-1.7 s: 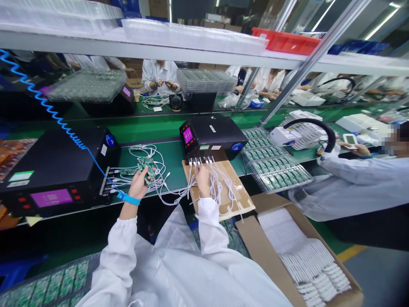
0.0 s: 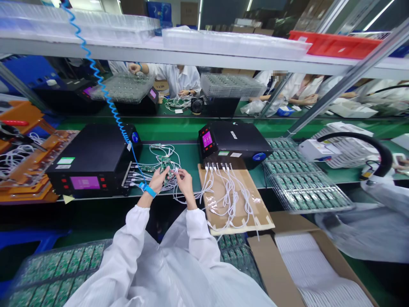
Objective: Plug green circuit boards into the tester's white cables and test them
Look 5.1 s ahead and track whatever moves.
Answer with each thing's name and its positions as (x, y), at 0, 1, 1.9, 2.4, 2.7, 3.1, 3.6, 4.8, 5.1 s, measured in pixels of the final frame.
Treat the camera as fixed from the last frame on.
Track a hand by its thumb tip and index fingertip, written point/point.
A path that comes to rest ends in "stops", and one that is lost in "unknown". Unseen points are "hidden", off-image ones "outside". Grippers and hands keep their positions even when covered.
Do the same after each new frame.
white tester cable: (180, 199) (178, 198) (177, 198) (174, 197) (190, 196) (194, 195) hidden hidden hidden
left hand: (171, 165)/(169, 168) (166, 159)/(166, 162) (163, 160)/(164, 162) (164, 161)/(166, 163) (165, 160)/(164, 163) (164, 160)/(164, 163) (169, 163)/(168, 164) (176, 166)/(175, 170) (177, 166)/(175, 171)
right hand: (175, 172)/(175, 170) (170, 175)/(168, 175) (170, 175)/(167, 174) (167, 177)/(168, 170) (170, 180)/(168, 174) (176, 175)/(176, 176) (179, 172)/(179, 171) (180, 166)/(179, 167) (180, 167)/(179, 168)

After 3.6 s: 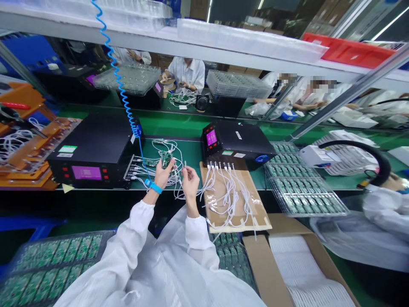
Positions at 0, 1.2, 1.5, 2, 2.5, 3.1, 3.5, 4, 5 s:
green circuit board: (168, 160) (175, 164) (175, 165) (175, 164) (174, 164) (177, 156) (179, 156) (184, 155) hidden
white tester cable: (178, 189) (177, 194) (177, 196) (175, 196) (173, 195) (187, 170) (187, 170) hidden hidden
white tester cable: hidden hidden hidden hidden hidden (177, 195) (178, 195) (183, 197) (186, 197)
left hand: (174, 158)/(172, 159) (181, 162)/(179, 166) (182, 162)/(179, 166) (182, 164)/(179, 166) (183, 164)/(180, 167) (186, 149)/(182, 154) (187, 156)/(183, 156) (192, 155)/(186, 153) (184, 151)/(187, 160)
right hand: (183, 168)/(182, 166) (185, 162)/(183, 163) (185, 163)/(183, 164) (184, 164)/(182, 165) (184, 164)/(181, 165) (191, 196)/(185, 189) (187, 190)/(186, 188) (197, 182)/(196, 176) (192, 184)/(188, 182)

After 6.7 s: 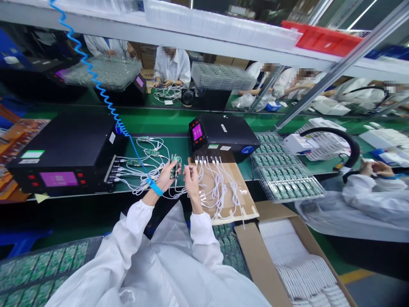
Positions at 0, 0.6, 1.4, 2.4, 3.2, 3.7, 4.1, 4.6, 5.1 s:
green circuit board: hidden hidden hidden (171, 179) (181, 189) (189, 185) stops
left hand: (179, 160)/(178, 163) (185, 164)/(181, 166) (174, 157)/(173, 159) (174, 172)/(177, 172) (186, 181)/(185, 177) (189, 179)/(189, 176) (192, 178)/(189, 175) (190, 179)/(184, 175) (191, 184)/(184, 176)
right hand: (186, 166)/(184, 170) (186, 168)/(183, 169) (186, 164)/(186, 164) (208, 196)/(200, 191) (202, 203)/(200, 203) (201, 198)/(199, 197) (201, 196)/(198, 195) (201, 196)/(199, 194) (198, 197)/(195, 196)

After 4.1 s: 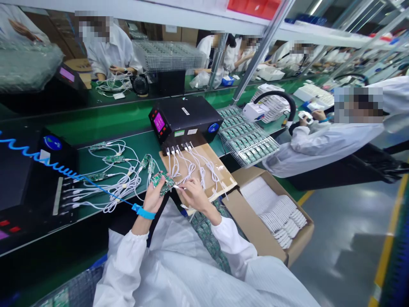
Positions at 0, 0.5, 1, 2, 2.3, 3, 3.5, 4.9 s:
green circuit board: (157, 180) (153, 181) (154, 184) (154, 190) (158, 188) (161, 187) stops
left hand: (165, 174)/(163, 171) (163, 176)/(157, 173) (165, 180)/(157, 174) (159, 184)/(160, 183) (164, 182)/(165, 180) (169, 183)/(169, 181) (170, 183)/(170, 181) (173, 184)/(173, 183)
right hand: (180, 189)/(177, 189) (180, 188)/(177, 188) (178, 191)/(175, 190) (177, 181)/(174, 180) (174, 180)/(171, 176) (174, 182)/(170, 174) (174, 183)/(171, 182) (175, 185)/(172, 184)

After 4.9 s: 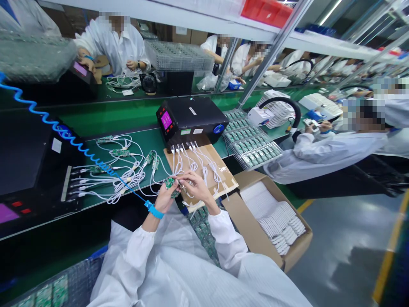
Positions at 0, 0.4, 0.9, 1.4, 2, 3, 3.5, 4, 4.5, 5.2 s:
green circuit board: (169, 182) (169, 182) (167, 182) (162, 189) (170, 188) (178, 189) (178, 189) (179, 187) (182, 187) (187, 192)
green circuit board: hidden hidden hidden hidden hidden hidden hidden hidden (174, 181) (182, 185)
white tester cable: hidden hidden (204, 171) (204, 181) (203, 179) (202, 179) (202, 179) (204, 179) (204, 175) (206, 172)
left hand: (178, 180)/(177, 179) (178, 181)/(177, 179) (175, 179)/(175, 178) (170, 184)/(169, 183) (165, 174)/(170, 177) (173, 173)/(178, 175) (173, 174)/(176, 175) (174, 176)/(175, 177) (182, 177)/(181, 177) (189, 182)/(192, 185)
right hand: (180, 181)/(176, 180) (179, 181)/(178, 182) (197, 180)/(192, 174) (195, 211)/(189, 206) (194, 201)/(191, 200) (188, 201)/(185, 198) (188, 200)/(186, 198) (189, 197)/(186, 196) (202, 190)/(196, 187) (192, 187)/(188, 187)

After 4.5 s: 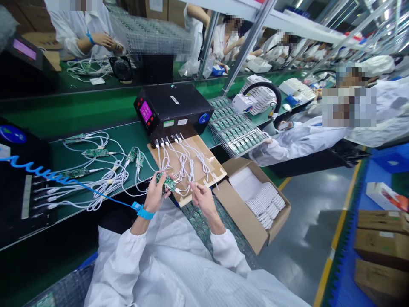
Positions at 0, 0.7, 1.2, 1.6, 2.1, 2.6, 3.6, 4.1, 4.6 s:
green circuit board: (169, 183) (176, 188) (175, 188) (176, 187) (177, 189) (173, 189) (183, 191) stops
green circuit board: (160, 178) (169, 182) (170, 182) (170, 182) (170, 183) (159, 181) (187, 175) (186, 176) (184, 177)
white tester cable: hidden hidden hidden hidden (183, 162) (185, 167) (197, 166) stops
left hand: (168, 173)/(167, 173) (176, 178)/(180, 180) (178, 180)/(181, 180) (180, 180)/(181, 180) (179, 180)/(180, 181) (164, 177)/(166, 174) (186, 174)/(182, 170) (186, 177)/(181, 171) (187, 178)/(182, 173)
right hand: (191, 184)/(184, 182) (179, 182)/(176, 183) (180, 184)/(176, 183) (183, 183)/(181, 182) (187, 187)/(186, 182) (185, 203)/(184, 203) (199, 187)/(195, 183) (199, 185)/(194, 181) (196, 185)/(191, 182)

